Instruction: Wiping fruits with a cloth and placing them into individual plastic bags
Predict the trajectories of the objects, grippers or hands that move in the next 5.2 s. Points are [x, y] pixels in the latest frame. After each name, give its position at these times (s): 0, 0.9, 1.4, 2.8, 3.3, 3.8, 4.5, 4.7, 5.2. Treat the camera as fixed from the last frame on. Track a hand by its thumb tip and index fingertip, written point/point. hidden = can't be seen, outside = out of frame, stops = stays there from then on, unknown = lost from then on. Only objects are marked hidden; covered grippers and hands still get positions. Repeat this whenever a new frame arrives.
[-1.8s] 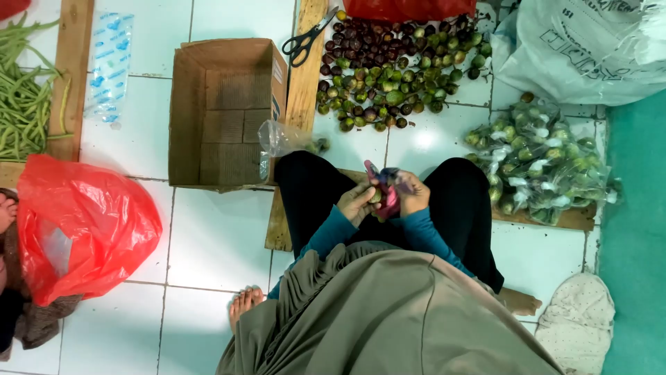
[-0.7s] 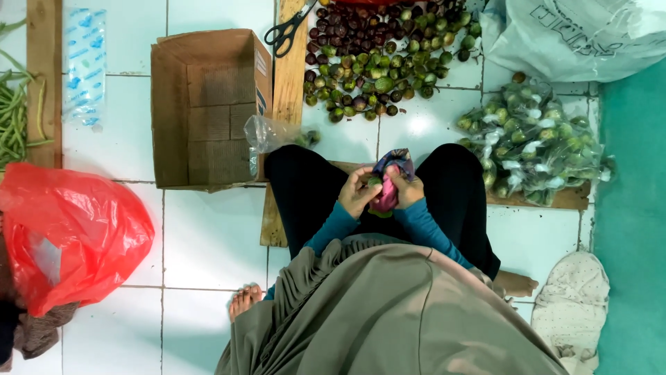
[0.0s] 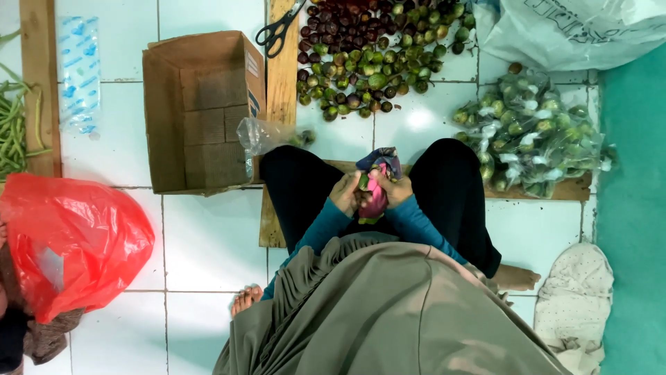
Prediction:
pink and purple patterned cloth: [377, 183] [375, 187] [369, 188] [375, 184] [381, 185] [404, 181] [390, 179] [395, 180] [380, 184]
small round green fruit: [363, 182] [366, 193] hidden hidden [362, 183] [348, 179] [361, 190] [366, 187] [357, 192]
left hand: [358, 172]/[364, 173] [370, 185]/[367, 182] [356, 177]/[359, 179] [365, 186]/[359, 181] [368, 186]/[358, 175] [354, 184]/[344, 166] [367, 195]/[345, 163] [371, 195]/[346, 160] [364, 198]/[343, 164]
right hand: [367, 171]/[374, 176] [372, 175]/[374, 172] [364, 186]/[369, 177] [369, 177]/[374, 183] [366, 175]/[374, 178] [415, 157]/[415, 165] [396, 162]/[397, 162] [387, 172]/[390, 175] [382, 169]/[383, 171]

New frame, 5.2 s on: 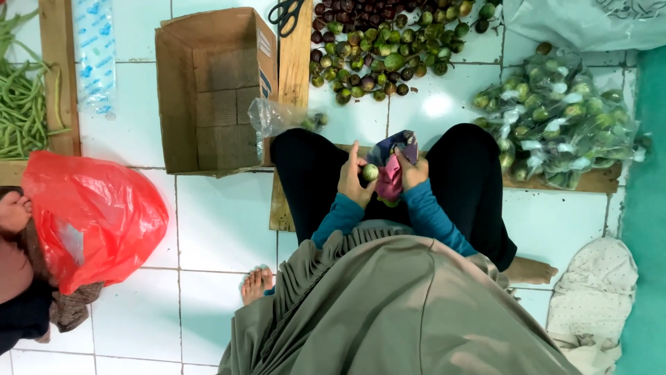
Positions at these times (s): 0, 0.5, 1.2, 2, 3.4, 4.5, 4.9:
pink and purple patterned cloth: [393, 165] [380, 168] [404, 154] [397, 170] [380, 130] stops
small round green fruit: [369, 172] [374, 171] [380, 169] hidden [362, 163] [404, 145] [366, 139]
small clear plastic bag with fruits: [284, 118] [284, 118] [284, 118] [284, 118] [284, 118] [363, 153] [362, 145]
left hand: [376, 179]/[355, 143] [375, 179]/[371, 156] [379, 179]/[375, 180] [381, 188]/[379, 188] [363, 176]/[370, 180] [363, 143]/[360, 140] [369, 156]/[369, 144]
right hand: [395, 149]/[396, 151] [384, 163]/[386, 154] [401, 155]/[400, 148] [385, 177]/[385, 171] [365, 164]/[360, 147] [413, 146]/[408, 134] [372, 139]/[369, 130]

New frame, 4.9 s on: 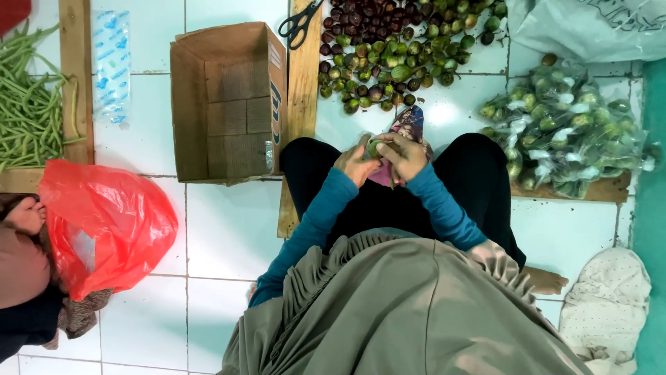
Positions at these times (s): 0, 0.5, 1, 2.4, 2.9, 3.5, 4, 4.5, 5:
small clear plastic bag with fruits: [370, 154] [380, 151] [380, 148] [384, 172] [382, 177] [387, 179] [389, 178] [388, 179] [382, 175]
left hand: [378, 165]/[378, 154] [381, 150]/[377, 146] [377, 147]/[373, 144] [390, 184]/[394, 188] [396, 188]/[392, 195] [388, 190]/[376, 199] [392, 191]/[379, 203] [393, 197]/[381, 203] [383, 184]/[379, 197]
right hand: [381, 149]/[378, 140] [399, 135]/[385, 123] [398, 147]/[402, 126] [427, 123]/[429, 114] [396, 153]/[396, 144] [432, 129]/[436, 124] [430, 137]/[435, 125] [378, 173]/[380, 166] [430, 145]/[436, 132]

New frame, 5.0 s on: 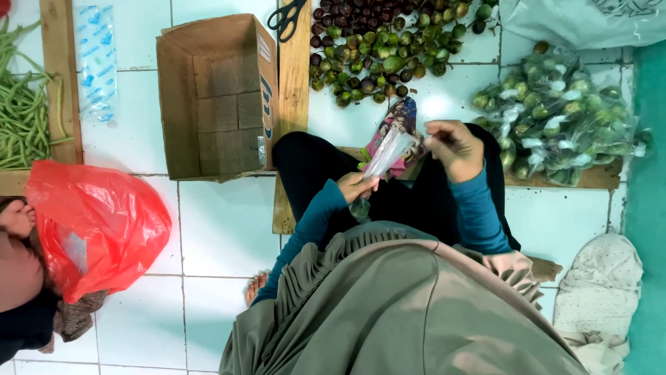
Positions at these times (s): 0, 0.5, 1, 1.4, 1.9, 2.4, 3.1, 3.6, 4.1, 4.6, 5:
small clear plastic bag with fruits: [377, 170] [373, 180] [365, 195] [368, 191] [362, 166] [363, 163] [361, 174] [364, 171] [382, 168] [480, 127] [511, 139]
left hand: [378, 179]/[374, 193] [379, 185]/[372, 196] [383, 193]/[375, 201] [375, 181]/[381, 176] [354, 157]/[360, 147] [365, 164]/[359, 160] [355, 163]/[353, 164] [361, 168]/[359, 162] [374, 170]/[377, 155] [471, 171]/[478, 132] [490, 174]/[500, 144]
right hand: [425, 138]/[430, 124] [397, 152]/[394, 153] [377, 188]/[375, 176] [381, 177]/[382, 184] [367, 155]/[367, 157] [369, 162]/[366, 158] [365, 172]/[360, 156] [365, 168]/[363, 156] [381, 156]/[387, 154] [492, 125]/[488, 119] [521, 151]/[524, 142]

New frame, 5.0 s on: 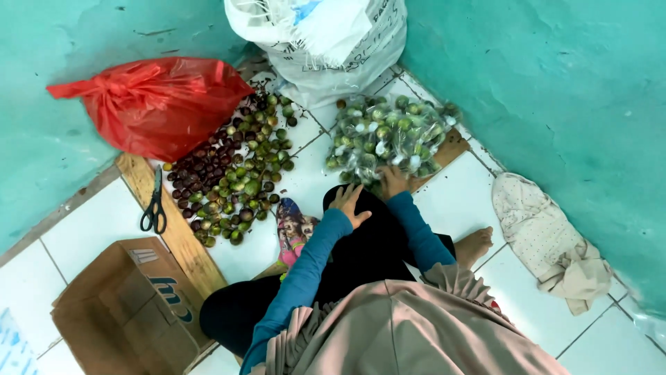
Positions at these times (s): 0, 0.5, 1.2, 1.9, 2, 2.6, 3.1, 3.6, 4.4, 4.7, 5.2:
pink and purple patterned cloth: [293, 231] [293, 231] [293, 231] [293, 231] [293, 231] [293, 231] [293, 240] [324, 226] [321, 223] [318, 222] [316, 218]
empty clear plastic bag: hidden hidden hidden outside outside [264, 264] [248, 268] [258, 267] stops
left hand: [371, 212]/[362, 185] [362, 215]/[353, 195] [344, 81]/[334, 55] [321, 98]/[312, 77] [310, 110]/[299, 92] [241, 257]/[241, 262] [223, 277]/[212, 275] [228, 282]/[219, 278] [247, 222]/[244, 218] [257, 179]/[257, 177] [264, 166]/[257, 160]
right hand: [383, 175]/[379, 169] [377, 183]/[368, 171] outside outside outside [270, 265]/[264, 247] [305, 259]/[291, 239] [336, 218]/[325, 209] [332, 222]/[324, 212] stops

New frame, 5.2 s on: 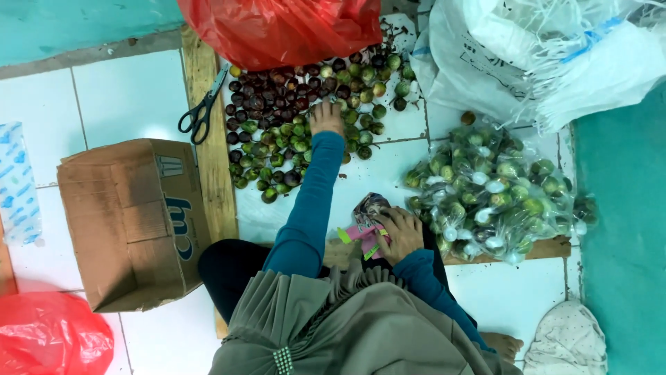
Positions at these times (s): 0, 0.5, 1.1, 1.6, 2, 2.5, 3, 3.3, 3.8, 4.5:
pink and purple patterned cloth: [367, 224] [369, 225] [370, 224] [375, 204] [354, 275] [291, 288] [277, 310] [300, 279] [295, 288] [276, 325]
small round green fruit: hidden hidden [324, 149] [309, 229] [300, 260] [294, 289] [287, 285] [282, 283] [278, 299] hidden
left hand: [340, 118]/[337, 108] [375, 144]/[357, 144] [331, 153]/[319, 141] [311, 239]/[303, 215] [303, 271]/[279, 236] [302, 298]/[272, 269] [295, 299]/[266, 269] [289, 290]/[253, 265] [298, 301]/[262, 270] [289, 286]/[283, 268]
right hand: [375, 231]/[376, 216] [378, 231]/[378, 217] [379, 226]/[378, 213] [397, 200]/[400, 194] [378, 291]/[373, 277] [293, 285]/[287, 277] [274, 310]/[268, 301] [303, 273]/[305, 266] [296, 279]/[294, 277] [268, 331]/[268, 314]

